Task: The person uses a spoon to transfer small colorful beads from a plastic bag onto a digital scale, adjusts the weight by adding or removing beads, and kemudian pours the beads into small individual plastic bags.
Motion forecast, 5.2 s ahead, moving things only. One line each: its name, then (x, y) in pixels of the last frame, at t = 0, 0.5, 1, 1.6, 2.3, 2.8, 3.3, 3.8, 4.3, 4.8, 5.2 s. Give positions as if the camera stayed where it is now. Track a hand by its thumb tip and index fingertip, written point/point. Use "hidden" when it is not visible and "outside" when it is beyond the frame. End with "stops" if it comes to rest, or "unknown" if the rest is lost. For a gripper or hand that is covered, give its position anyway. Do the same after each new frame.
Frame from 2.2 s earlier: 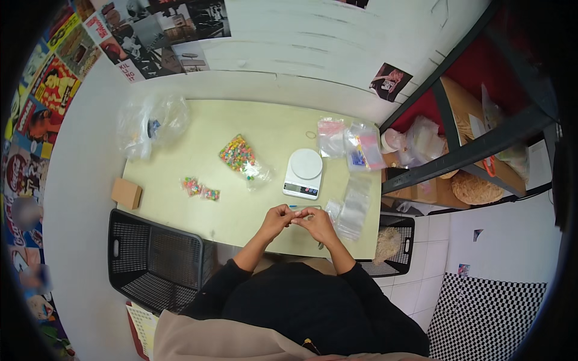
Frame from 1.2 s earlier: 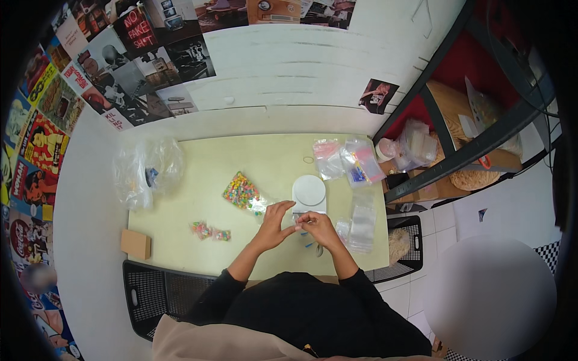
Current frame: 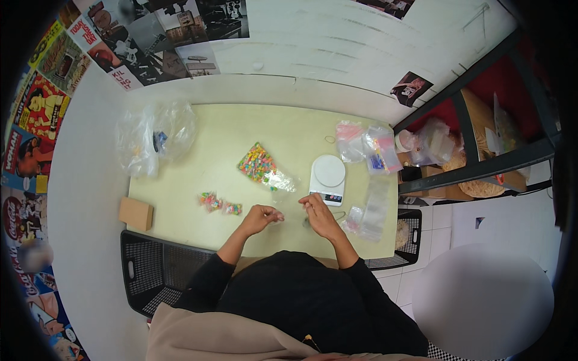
metal spoon: (307, 222) (289, 190) (289, 179) (276, 189) (302, 191) (299, 189) (288, 186) (308, 190) (286, 184) (276, 185) (278, 186)
small clear zip bag: (275, 218) (268, 206) (265, 203) (263, 198) (266, 196) (271, 192) (278, 188) (260, 187) (252, 186) (256, 186) (257, 187)
left hand: (279, 217)/(281, 217) (270, 204)/(273, 202) (267, 199)/(268, 197) (267, 195)/(267, 193) (271, 195)/(265, 194) (277, 191)/(277, 183) (288, 190)/(284, 177) (269, 190)/(263, 178) (257, 187)/(250, 179) (262, 187)/(255, 178) (263, 187)/(256, 179)
right hand: (307, 204)/(303, 203) (300, 199)/(297, 199) (301, 191)/(296, 189) (291, 191)/(284, 191) (329, 187)/(321, 190) (332, 175)/(322, 181) (295, 184)/(295, 182) (328, 186)/(323, 190) (296, 194)/(292, 187) (289, 193)/(283, 189) (295, 192)/(289, 191)

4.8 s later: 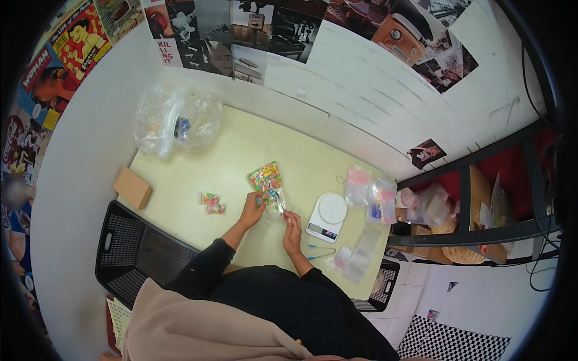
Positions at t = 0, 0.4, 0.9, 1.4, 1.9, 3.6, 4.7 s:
metal spoon: (280, 207) (281, 208) (279, 214) (295, 222) (305, 222) hidden hidden
small clear zip bag: (259, 201) (261, 202) (262, 206) (260, 213) (278, 216) (277, 212) (295, 220)
left hand: (265, 204)/(260, 194) (266, 205)/(261, 195) (267, 207)/(263, 200) (265, 217)/(263, 202) (278, 221)/(285, 204) (284, 215)/(287, 198) (301, 228)/(304, 208)
right hand: (290, 217)/(285, 212) (296, 218)/(290, 215) (292, 220)/(286, 218) (319, 226)/(311, 225) (339, 220)/(329, 222) (360, 236)/(364, 234) (302, 223)/(304, 219)

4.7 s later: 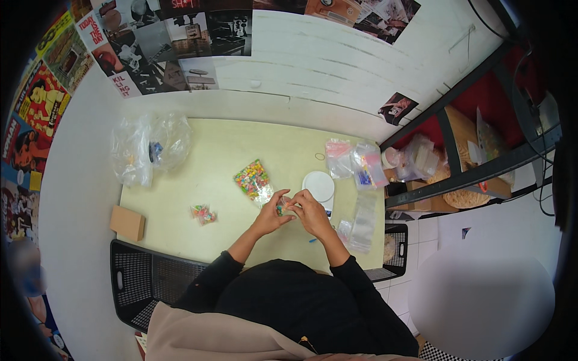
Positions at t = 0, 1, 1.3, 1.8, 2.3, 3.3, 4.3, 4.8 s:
small clear zip bag: (284, 208) (275, 228) (266, 231) (262, 220) (264, 217) (272, 212) (251, 217) (253, 218)
left hand: (291, 214)/(289, 194) (282, 242)/(288, 230) (275, 238)/(270, 233) (267, 223)/(258, 212) (270, 222)/(263, 212) (282, 215)/(274, 206) (248, 205)/(257, 209) (251, 207)/(258, 211)
right hand: (290, 209)/(292, 204) (285, 229)/(286, 225) (297, 216)/(297, 217) (293, 224)/(292, 222) (299, 217)/(291, 219) (288, 213)/(290, 213) (288, 216)/(284, 212) (302, 210)/(294, 213)

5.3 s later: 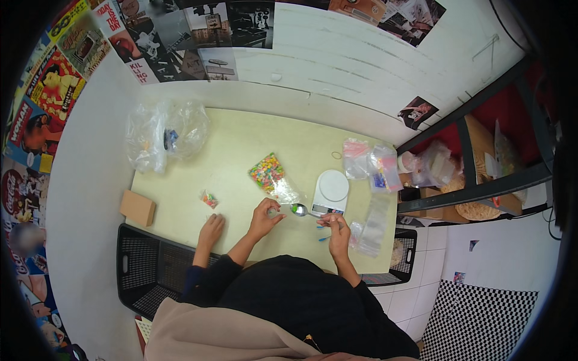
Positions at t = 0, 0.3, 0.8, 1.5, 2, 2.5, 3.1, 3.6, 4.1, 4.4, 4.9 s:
metal spoon: (306, 213) (290, 212) (352, 220) hidden hidden hidden (322, 255) (321, 253) (322, 251) (317, 241) (309, 225)
small clear zip bag: (273, 212) (279, 210) (246, 213) (208, 207) (210, 216) stops
small clear zip bag: hidden hidden hidden (350, 235) (341, 231) (308, 218) (305, 217) (306, 221) (310, 215) (300, 218) (288, 214)
left hand: (284, 216)/(277, 209) (291, 213)/(286, 204) (247, 202)/(254, 203) (213, 201)/(208, 195) (318, 232)/(318, 226) (307, 215)/(306, 215) (305, 216)/(304, 213) (305, 219)/(304, 216) (308, 224)/(309, 209) (302, 224)/(304, 213) (290, 217)/(291, 215)
right hand: (333, 216)/(324, 218) (305, 232)/(302, 230) (369, 211)/(362, 219) (347, 239)/(354, 236) (343, 231)/(347, 231) (312, 221)/(313, 218) (308, 220)/(309, 218) (307, 221)/(311, 220) (312, 217)/(314, 215) (308, 215)/(311, 212) (293, 214)/(292, 212)

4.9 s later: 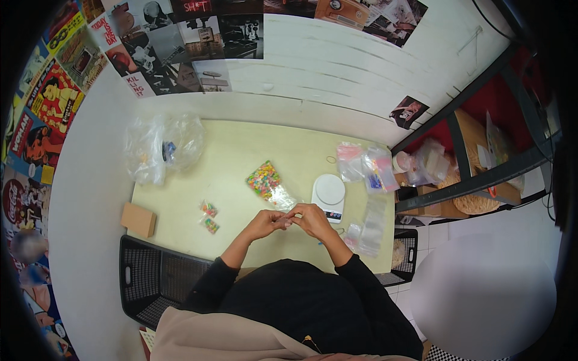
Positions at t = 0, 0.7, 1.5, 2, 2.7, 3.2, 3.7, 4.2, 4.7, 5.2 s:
metal spoon: (308, 229) (296, 209) (276, 210) (288, 206) (302, 208) (296, 204) (285, 195) (313, 221) (308, 224) (299, 210)
small clear zip bag: (286, 219) (256, 208) (264, 205) (263, 210) (278, 207) (285, 208) (281, 198) (274, 228) (292, 230) (270, 228)
left hand: (288, 223)/(289, 221) (262, 208)/(260, 208) (269, 205)/(268, 203) (267, 211)/(262, 211) (283, 207)/(278, 205) (295, 214)/(290, 201) (292, 201)/(286, 193) (281, 231)/(279, 224) (297, 235)/(295, 224) (278, 231)/(270, 217)
right hand: (291, 219)/(290, 217) (304, 224)/(302, 221) (288, 218)/(284, 213) (309, 209)/(302, 209) (334, 197)/(326, 202) (307, 195)/(306, 197) (299, 203)/(299, 201) (331, 217)/(327, 220) (329, 224)/(323, 226) (314, 217)/(310, 217)

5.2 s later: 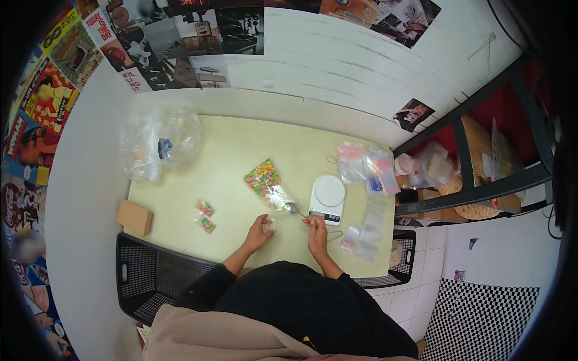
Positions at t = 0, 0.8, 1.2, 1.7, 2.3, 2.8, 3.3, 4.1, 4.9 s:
metal spoon: (297, 211) (281, 207) (292, 208) (308, 209) (286, 209) (316, 213) (344, 217) hidden hidden
small clear zip bag: (267, 227) (269, 210) (266, 219) (273, 209) (282, 206) (286, 210) (290, 216) (286, 223) (278, 218)
left hand: (276, 232)/(268, 217) (275, 216)/(263, 199) (274, 222)/(265, 214) (283, 212)/(275, 204) (293, 209)/(284, 200) (297, 220)/(294, 208) (291, 206)/(298, 204) (295, 234)/(292, 227) (288, 226)/(284, 211)
right hand: (313, 219)/(308, 219) (295, 214)/(289, 212) (317, 210)/(308, 212) (341, 204)/(332, 208) (298, 206)/(297, 207) (300, 209)/(300, 205) (299, 214)/(303, 211) (299, 214)/(301, 208) (302, 207)/(307, 202)

